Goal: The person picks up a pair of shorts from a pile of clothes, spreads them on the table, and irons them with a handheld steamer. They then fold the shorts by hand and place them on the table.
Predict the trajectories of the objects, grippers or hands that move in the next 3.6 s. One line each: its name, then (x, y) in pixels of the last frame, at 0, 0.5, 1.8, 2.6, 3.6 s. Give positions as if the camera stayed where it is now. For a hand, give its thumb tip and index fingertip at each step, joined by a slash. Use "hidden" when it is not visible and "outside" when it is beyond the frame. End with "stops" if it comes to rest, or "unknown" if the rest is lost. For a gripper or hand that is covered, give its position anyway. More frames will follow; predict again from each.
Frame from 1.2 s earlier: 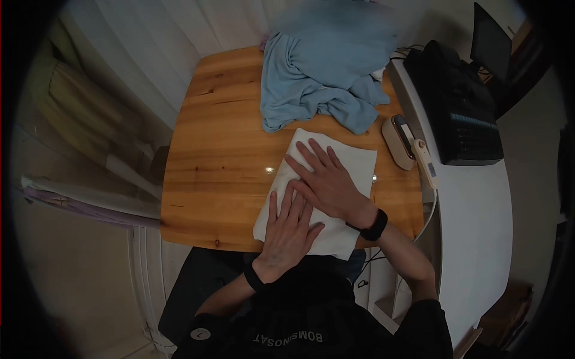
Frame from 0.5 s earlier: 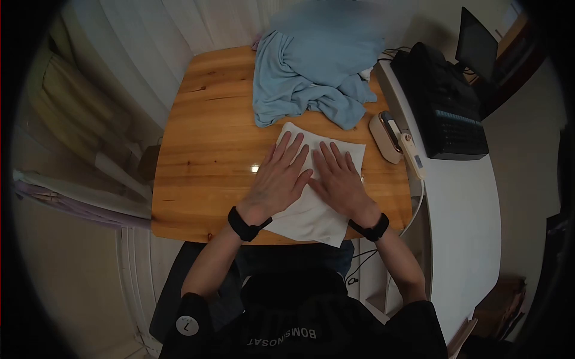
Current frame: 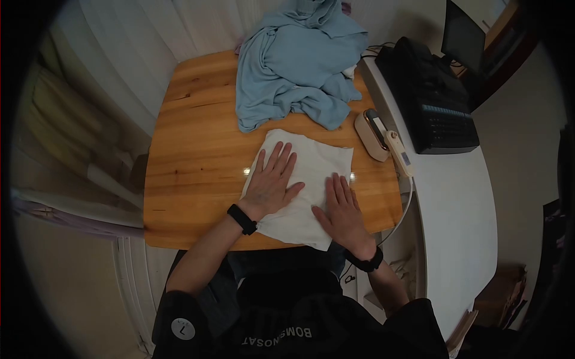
folded white shorts: (298, 189) (295, 196) (279, 243) (193, 142) (185, 124)
left hand: (301, 184)/(292, 153) (289, 204)/(284, 175) (249, 234)/(246, 214) (173, 147)/(155, 139) (166, 129)/(153, 118)
right hand: (316, 208)/(334, 178) (320, 228)/(347, 205) (310, 256)/(312, 239) (203, 162)/(206, 159) (214, 120)/(227, 108)

